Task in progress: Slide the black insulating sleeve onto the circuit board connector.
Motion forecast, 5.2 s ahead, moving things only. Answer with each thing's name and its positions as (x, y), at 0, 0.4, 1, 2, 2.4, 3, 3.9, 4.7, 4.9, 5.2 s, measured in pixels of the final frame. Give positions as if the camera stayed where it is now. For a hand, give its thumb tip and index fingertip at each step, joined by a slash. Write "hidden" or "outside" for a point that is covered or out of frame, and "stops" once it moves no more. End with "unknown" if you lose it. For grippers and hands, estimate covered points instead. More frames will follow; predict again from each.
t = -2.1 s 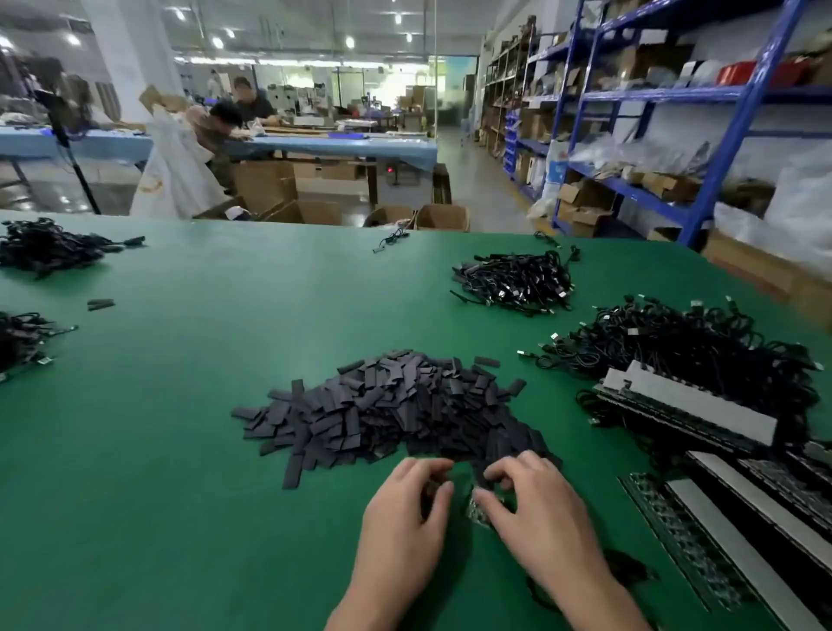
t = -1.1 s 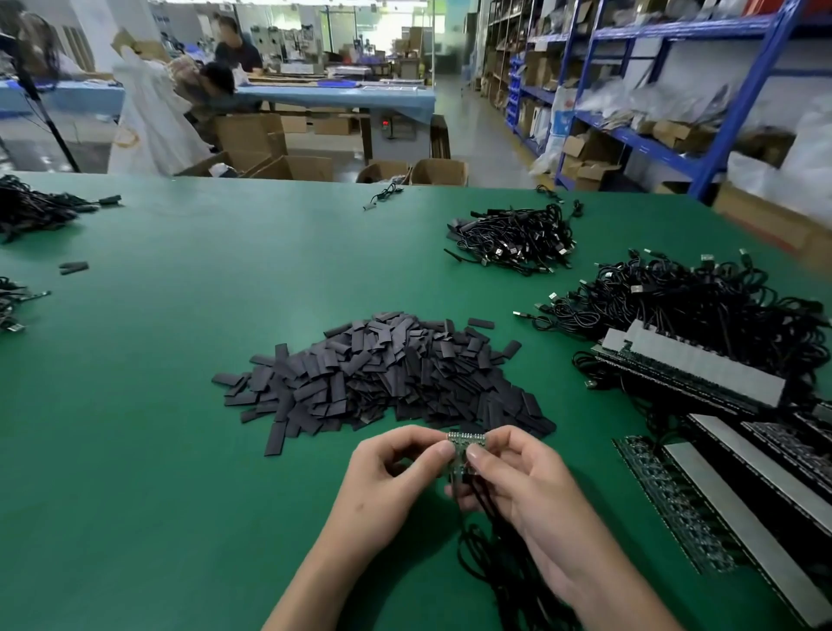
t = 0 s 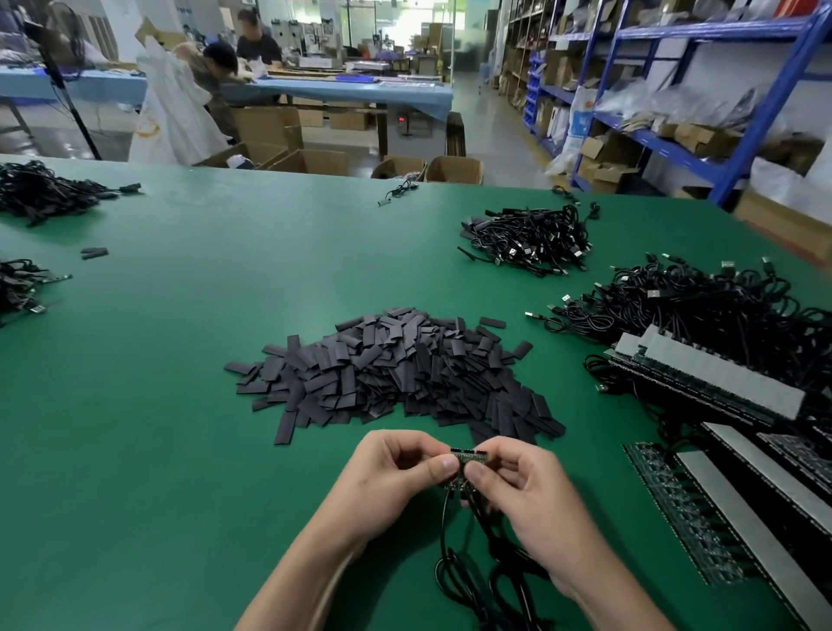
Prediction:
black USB cable with circuit board: (517, 559) (514, 567) (509, 589) (546, 586) (544, 590) (548, 588) (528, 559) (511, 564) stops
black USB cable with circuit board: (454, 572) (453, 562) (456, 544) (510, 565) (513, 582) (509, 585) (510, 591) (515, 600) stops
black insulating sleeve: hidden hidden hidden hidden (479, 439) (481, 444) (450, 439) (445, 449) stops
left hand: (461, 460)/(462, 468) (454, 455)/(460, 461) (459, 444)/(460, 448) (447, 383)/(438, 346) (487, 468)/(473, 427) (477, 458)/(481, 433) (454, 450)/(458, 422) (452, 455)/(462, 431) stops
right hand: (462, 465)/(459, 471) (455, 460)/(449, 461) (450, 461)/(444, 476) (492, 452)/(467, 469) (487, 448)/(479, 461) (473, 464)/(479, 460) (499, 444)/(479, 457) (483, 459)/(487, 498) stops

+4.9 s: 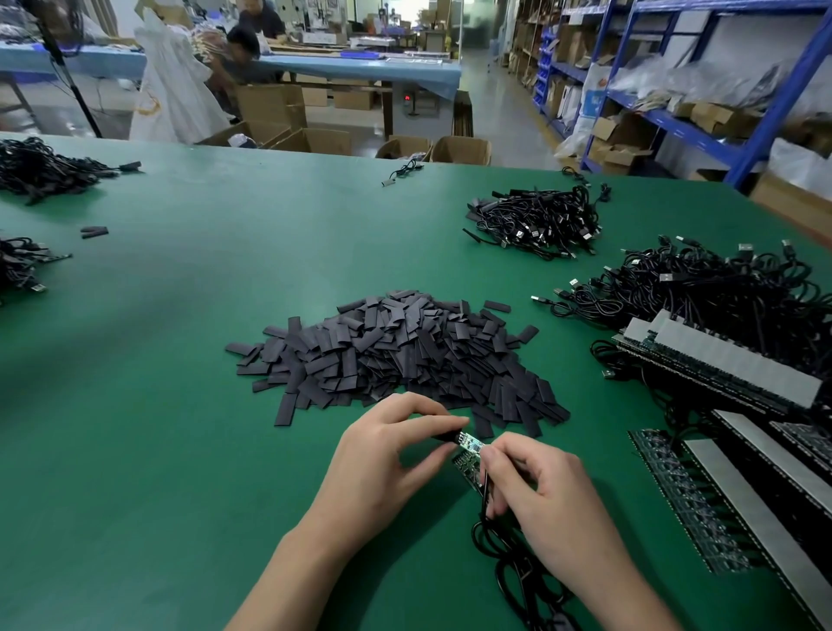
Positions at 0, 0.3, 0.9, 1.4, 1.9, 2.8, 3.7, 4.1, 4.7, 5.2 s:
black USB cable with circuit board: (510, 549) (508, 548) (509, 551) (512, 555) (514, 556) (538, 554) (535, 525) (527, 525) (547, 552) (543, 552)
black insulating sleeve: (446, 435) (447, 435) (451, 446) (446, 454) (446, 450) (448, 447) (448, 451) (451, 455) (454, 450) (464, 428)
left hand: (452, 442)/(466, 415) (452, 440)/(466, 417) (453, 450)/(468, 426) (457, 461)/(470, 439) (460, 459)/(469, 432) (459, 452)/(467, 434) (464, 457)/(468, 439) (467, 461)/(472, 440) (467, 455)/(475, 437) (461, 437)/(451, 403)
right hand: (484, 447)/(490, 488) (480, 449)/(485, 487) (482, 450)/(490, 489) (484, 454)/(486, 487) (485, 451)/(485, 490) (479, 459)/(480, 459) (483, 459)/(485, 469) (475, 462)/(478, 463) (483, 452)/(478, 452) (491, 447)/(477, 465)

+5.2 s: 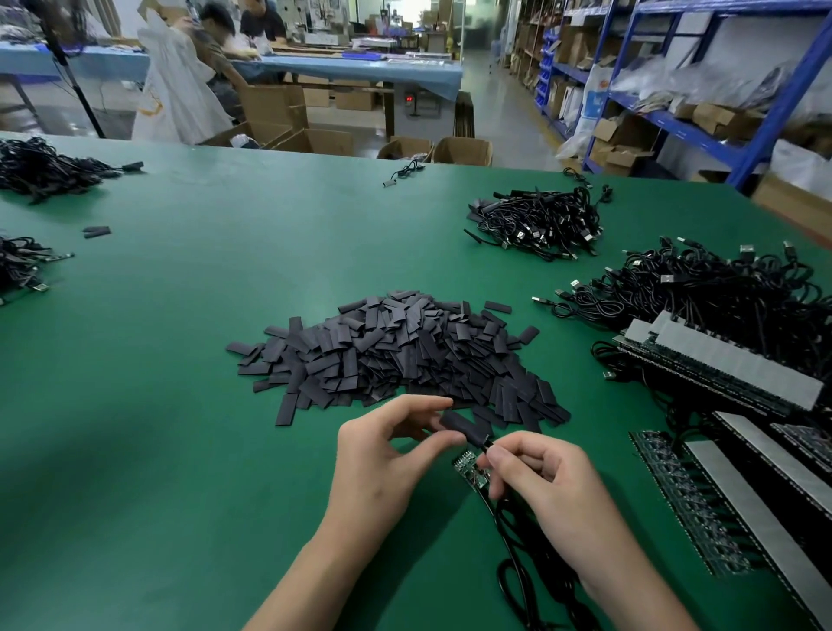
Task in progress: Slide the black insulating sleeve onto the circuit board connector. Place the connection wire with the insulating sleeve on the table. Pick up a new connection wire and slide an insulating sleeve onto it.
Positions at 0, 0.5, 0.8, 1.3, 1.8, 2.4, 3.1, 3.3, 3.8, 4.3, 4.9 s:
black USB cable with circuit board: (543, 553) (540, 550) (515, 543) (488, 442) (509, 295) (460, 272) stops
black USB cable with circuit board: (515, 575) (515, 575) (515, 575) (515, 575) (494, 558) (496, 555) (507, 579) (518, 597) (453, 573) (447, 592) (438, 561)
black USB cable with circuit board: hidden hidden hidden hidden (548, 529) (550, 532) (558, 535) (565, 543) (493, 591) (476, 588) (482, 573)
black insulating sleeve: (464, 428) (473, 424) (454, 413) (424, 364) (425, 306) (425, 253) stops
left hand: (461, 438)/(451, 404) (461, 430)/(462, 398) (442, 413)/(442, 387) (393, 381)/(388, 359) (495, 483)/(485, 439) (486, 482)/(488, 451) (481, 487)/(483, 446) (479, 490)/(472, 463) (457, 427)/(460, 446) (473, 444)/(471, 470) (443, 414)/(441, 437)
right hand: (491, 448)/(477, 466) (486, 451)/(479, 471) (467, 461)/(471, 467) (474, 464)/(482, 483) (498, 300)/(511, 315) (573, 326)/(574, 337) (560, 364)/(566, 350) (481, 453)/(484, 453) (467, 443)/(464, 453) (476, 441)/(478, 477) (471, 443)/(466, 450)

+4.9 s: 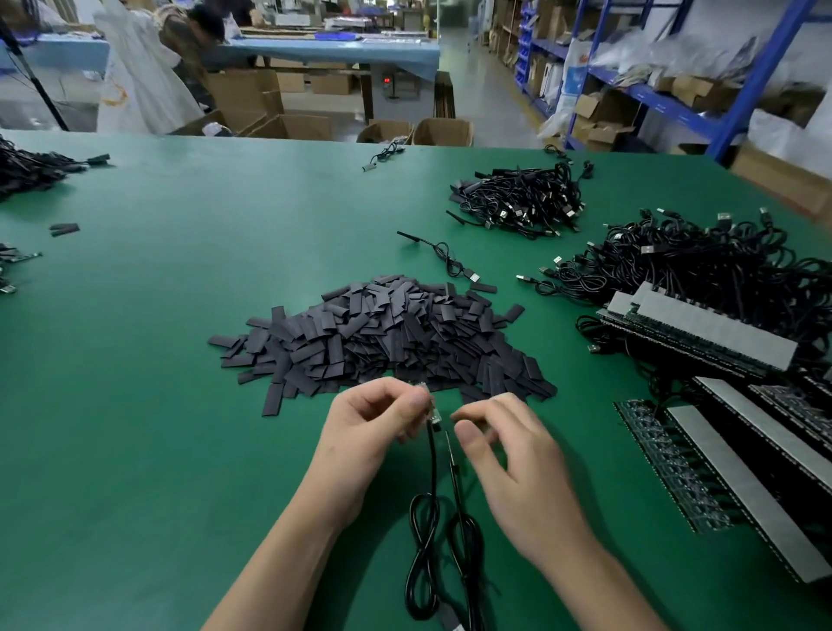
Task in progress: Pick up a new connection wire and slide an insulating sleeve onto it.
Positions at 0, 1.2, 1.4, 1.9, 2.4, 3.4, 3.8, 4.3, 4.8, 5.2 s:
black USB cable with circuit board: (424, 533) (554, 549) (533, 550) (554, 547) (542, 550) (561, 566) (559, 564) (560, 567) (553, 562) (554, 562)
black insulating sleeve: hidden hidden (413, 323) (464, 422) (451, 428) (439, 425) (439, 432) (443, 436) stops
left hand: (429, 393)/(428, 417) (414, 324)/(414, 317) (409, 327)/(411, 323) (451, 420)/(463, 411) (462, 439)/(462, 416) (446, 435)/(448, 416) (445, 439)/(448, 420) (448, 445)/(451, 426) stops
right hand: (458, 421)/(454, 428) (480, 424)/(484, 460) (486, 417)/(486, 453) (491, 408)/(488, 441) (475, 417)/(475, 449) (479, 438)/(495, 483) (474, 443)/(488, 487) (471, 445)/(488, 491) (477, 437)/(464, 473) (476, 446)/(469, 472)

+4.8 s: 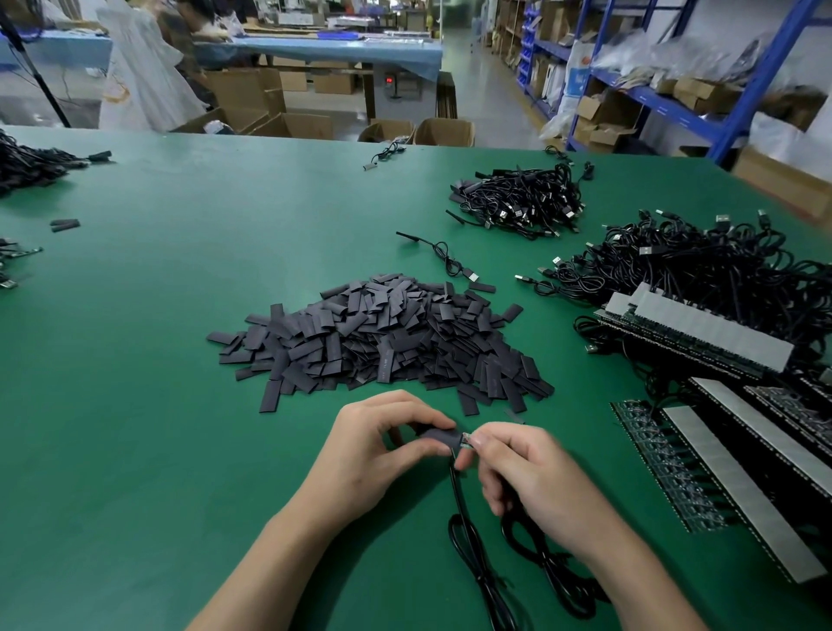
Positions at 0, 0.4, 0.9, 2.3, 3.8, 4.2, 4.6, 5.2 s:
black USB cable with circuit board: (546, 559) (547, 559) (551, 557) (549, 551) (527, 545) (527, 543) (523, 541) (511, 518)
black insulating sleeve: (442, 437) (442, 438) (446, 442) (446, 443) (452, 412) (455, 411) (453, 412) (440, 403)
left hand: (448, 444)/(451, 426) (446, 445)/(449, 426) (453, 448)/(457, 433) (455, 448)/(457, 430) (442, 418)/(440, 393) (436, 405)/(440, 393) (440, 413)/(445, 383) (420, 393)/(428, 381)
right hand: (472, 435)/(460, 470) (472, 444)/(464, 470) (472, 447)/(461, 473) (469, 439)/(460, 471) (467, 434)/(451, 456) (470, 429)/(457, 455) (466, 428)/(456, 455) (464, 438)/(463, 438)

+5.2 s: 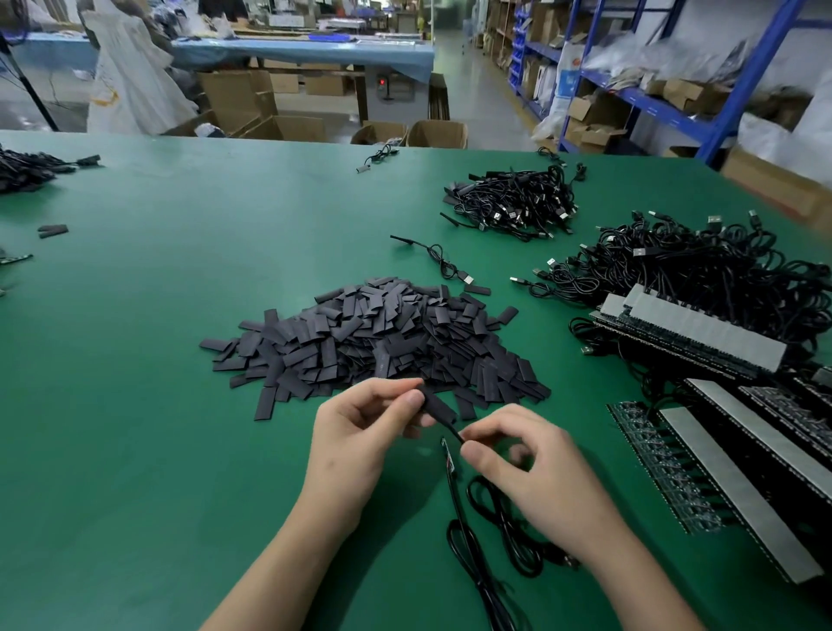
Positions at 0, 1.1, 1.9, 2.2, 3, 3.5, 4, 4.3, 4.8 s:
black USB cable with circuit board: (510, 523) (467, 288) (442, 266) stops
black USB cable with circuit board: (465, 546) (461, 546) (469, 515) (515, 551) (526, 564) (520, 559) (526, 564) (533, 564) (532, 555)
black insulating sleeve: (437, 407) hidden (407, 235) stops
black insulating sleeve: hidden hidden hidden hidden (382, 361) (451, 426) (455, 434) stops
left hand: (417, 399)/(424, 387) (444, 446)/(456, 440) (431, 426)/(440, 423) (402, 396)/(409, 389) (381, 364)/(382, 363) (443, 433)/(453, 424) (450, 447)/(458, 423) stops
right hand: (461, 444)/(461, 444) (486, 312)/(481, 327) (443, 402)/(432, 427) (448, 426)/(441, 453) (461, 418)/(448, 453) (457, 433)/(449, 432) (458, 437)/(457, 446) (464, 434)/(465, 454) (468, 425)/(460, 446)

